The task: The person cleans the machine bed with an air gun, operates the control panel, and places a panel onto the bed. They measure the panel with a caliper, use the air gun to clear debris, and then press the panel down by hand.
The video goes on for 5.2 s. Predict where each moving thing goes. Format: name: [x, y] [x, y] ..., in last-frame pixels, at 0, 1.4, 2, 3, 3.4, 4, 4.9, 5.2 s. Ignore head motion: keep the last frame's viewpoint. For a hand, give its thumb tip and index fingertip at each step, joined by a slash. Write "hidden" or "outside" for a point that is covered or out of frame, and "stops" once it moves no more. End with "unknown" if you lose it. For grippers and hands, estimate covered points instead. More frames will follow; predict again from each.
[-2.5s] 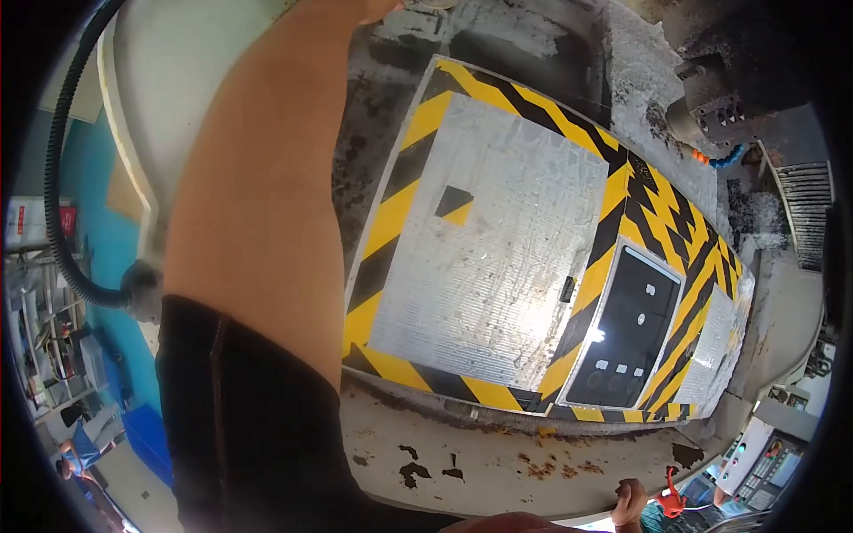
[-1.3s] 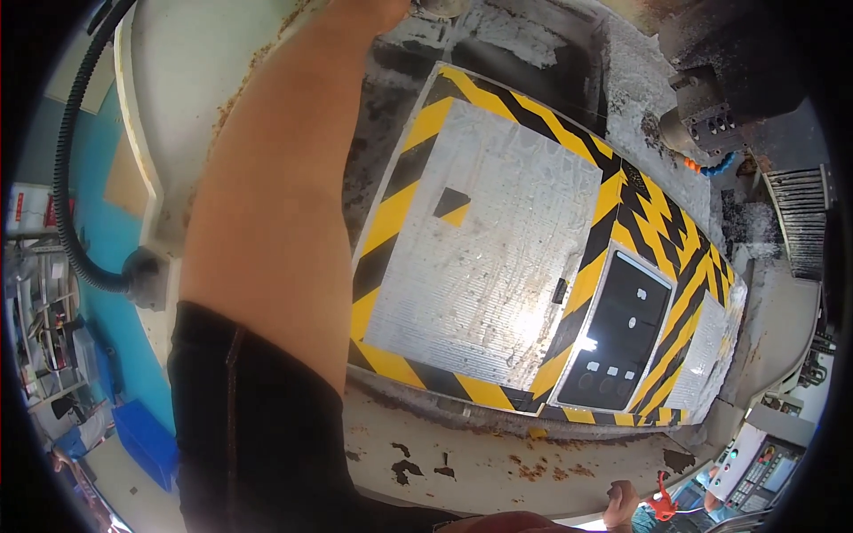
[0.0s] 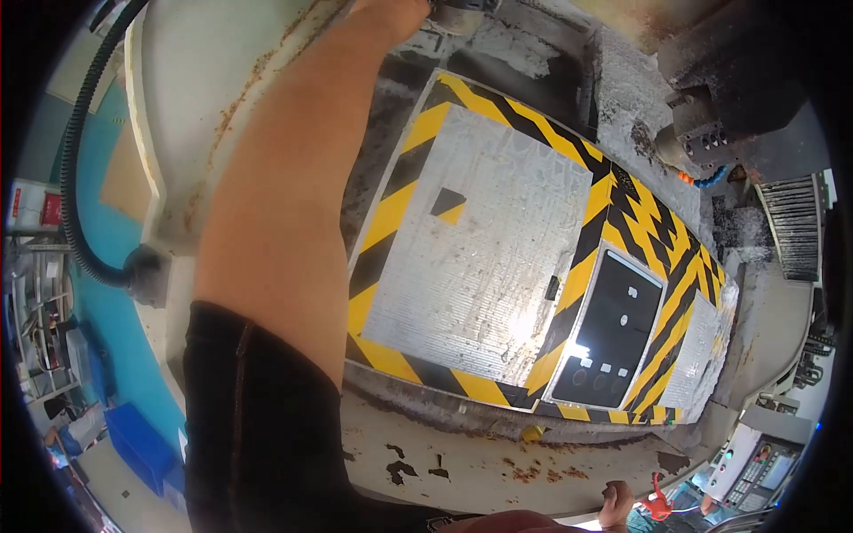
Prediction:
red air gun: [657, 505] [657, 505] [657, 505] [657, 505] [657, 505] [657, 505] [636, 512] [622, 515]
left hand: [400, 25]/[402, 20] [549, 33]/[539, 46] [623, 151]/[606, 119] [582, 153]/[563, 124] [551, 375]/[535, 343] [489, 509]/[486, 495] [493, 521]/[494, 500] [546, 511]/[544, 493]
right hand: [610, 486]/[610, 479] [589, 500]/[591, 498] [580, 503]/[583, 500] [566, 506]/[573, 505] [568, 505]/[574, 504] [579, 513]/[580, 509] [618, 523]/[626, 512] [616, 508]/[614, 503]

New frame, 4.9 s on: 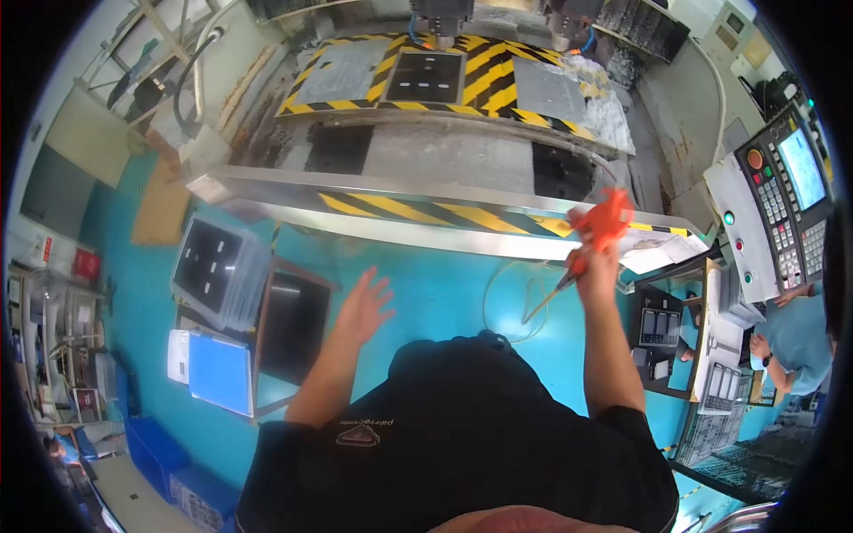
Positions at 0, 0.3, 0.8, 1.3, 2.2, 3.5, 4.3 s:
red air gun: [602, 224] [628, 330] [567, 330] [653, 191] [631, 212] stops
left hand: [364, 273]/[375, 270] [421, 219]/[418, 209] [471, 280]/[458, 282] [414, 378]/[413, 374] [423, 366]/[419, 363] stops
right hand: [579, 244]/[580, 225] [615, 330]/[609, 331] [562, 340]/[572, 340] [630, 202]/[630, 198] [610, 225]/[624, 215] [609, 225]/[625, 211] [610, 224]/[627, 207]

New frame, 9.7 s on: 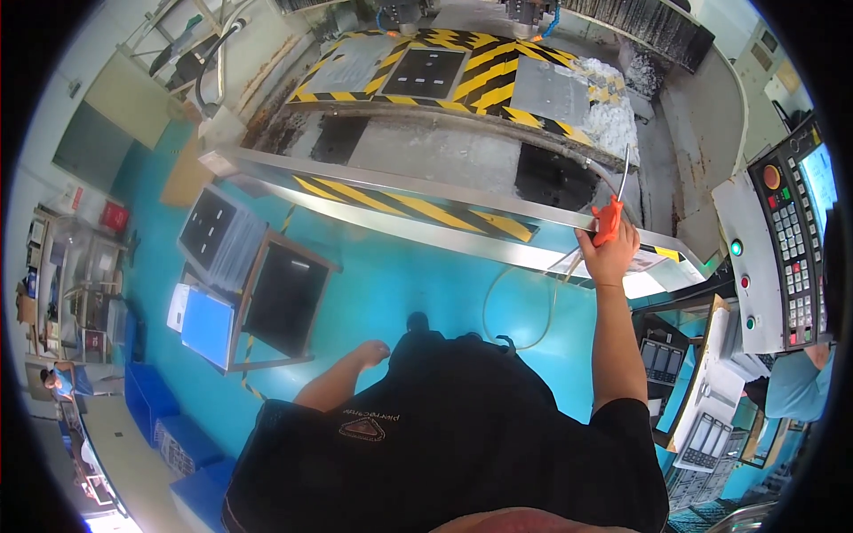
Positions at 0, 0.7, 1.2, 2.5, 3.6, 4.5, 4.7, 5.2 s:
red air gun: [607, 221] [607, 221] [608, 222] [357, 138] [604, 137] [189, 218] [204, 230] [352, 108]
left hand: [390, 352]/[390, 352] [388, 351]/[390, 351] [387, 350]/[389, 351] [227, 220]/[220, 211] [205, 256]/[207, 267] [204, 268]/[204, 271] [224, 333]/[209, 330] [244, 352]/[226, 341]

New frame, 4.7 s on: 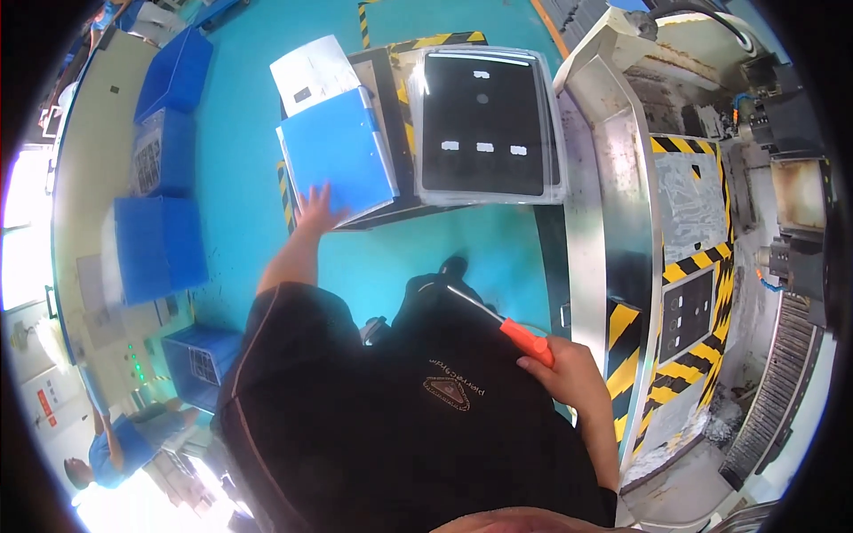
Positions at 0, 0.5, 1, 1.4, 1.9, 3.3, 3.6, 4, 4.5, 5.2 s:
red air gun: [526, 341] [667, 415] [618, 452] [618, 452] [618, 452] [618, 452] [618, 452] [618, 452] [618, 452] [629, 417]
metal dial caliper: hidden hidden hidden outside outside outside outside outside [415, 509] [339, 430]
left hand: [333, 206]/[319, 180] [330, 234]/[323, 200] [388, 303]/[396, 297] [465, 334]/[466, 332] [447, 473]/[452, 467] [484, 515]/[487, 509] [485, 518]/[490, 511] outside [400, 516]/[396, 507] [349, 445]/[350, 444]
right hand: [527, 365]/[541, 350] [653, 395]/[660, 391] [376, 436]/[372, 437] [352, 449]/[340, 439] [366, 521]/[362, 515] outside outside outside outside/[531, 532] [599, 394]/[610, 376]

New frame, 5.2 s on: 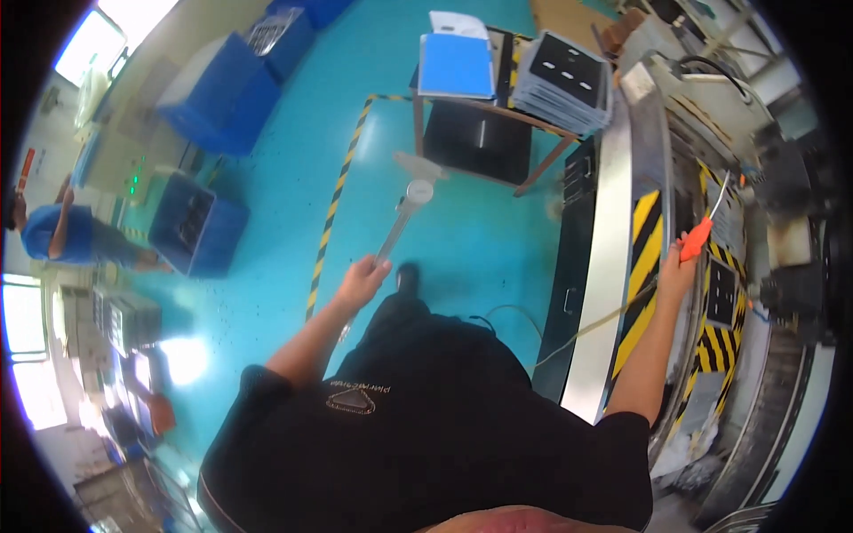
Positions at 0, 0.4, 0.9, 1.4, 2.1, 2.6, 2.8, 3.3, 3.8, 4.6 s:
red air gun: [696, 240] [495, 188] [528, 35] [520, 27] [523, 37] [508, 35] [499, 43] [485, 105] [497, 63] [459, 28]
metal dial caliper: [397, 229] [385, 134] [392, 82] [391, 66] [396, 19] outside outside [502, 36] [491, 13] [491, 13]
blue clipboard with papers: [456, 65] [456, 65] [456, 65] [456, 65] [456, 65] [456, 65] [456, 65] [456, 65] [453, 66] [337, 59]
left hand: [389, 263]/[383, 274] [379, 171]/[378, 186] [383, 121]/[383, 134] [384, 113]/[385, 124] [383, 64]/[380, 74] [411, 49]/[406, 59] [445, 39]/[440, 46] [518, 74]/[514, 80] [464, 67]/[464, 45] [292, 47]/[294, 47]
right hand: [665, 241]/[669, 238] [500, 222]/[509, 224] [537, 61]/[554, 67] [511, 31]/[518, 38] [519, 43]/[528, 58] [503, 52]/[515, 62] [501, 60]/[514, 71] [473, 125]/[482, 142] [489, 85]/[498, 99] [456, 41]/[459, 49]

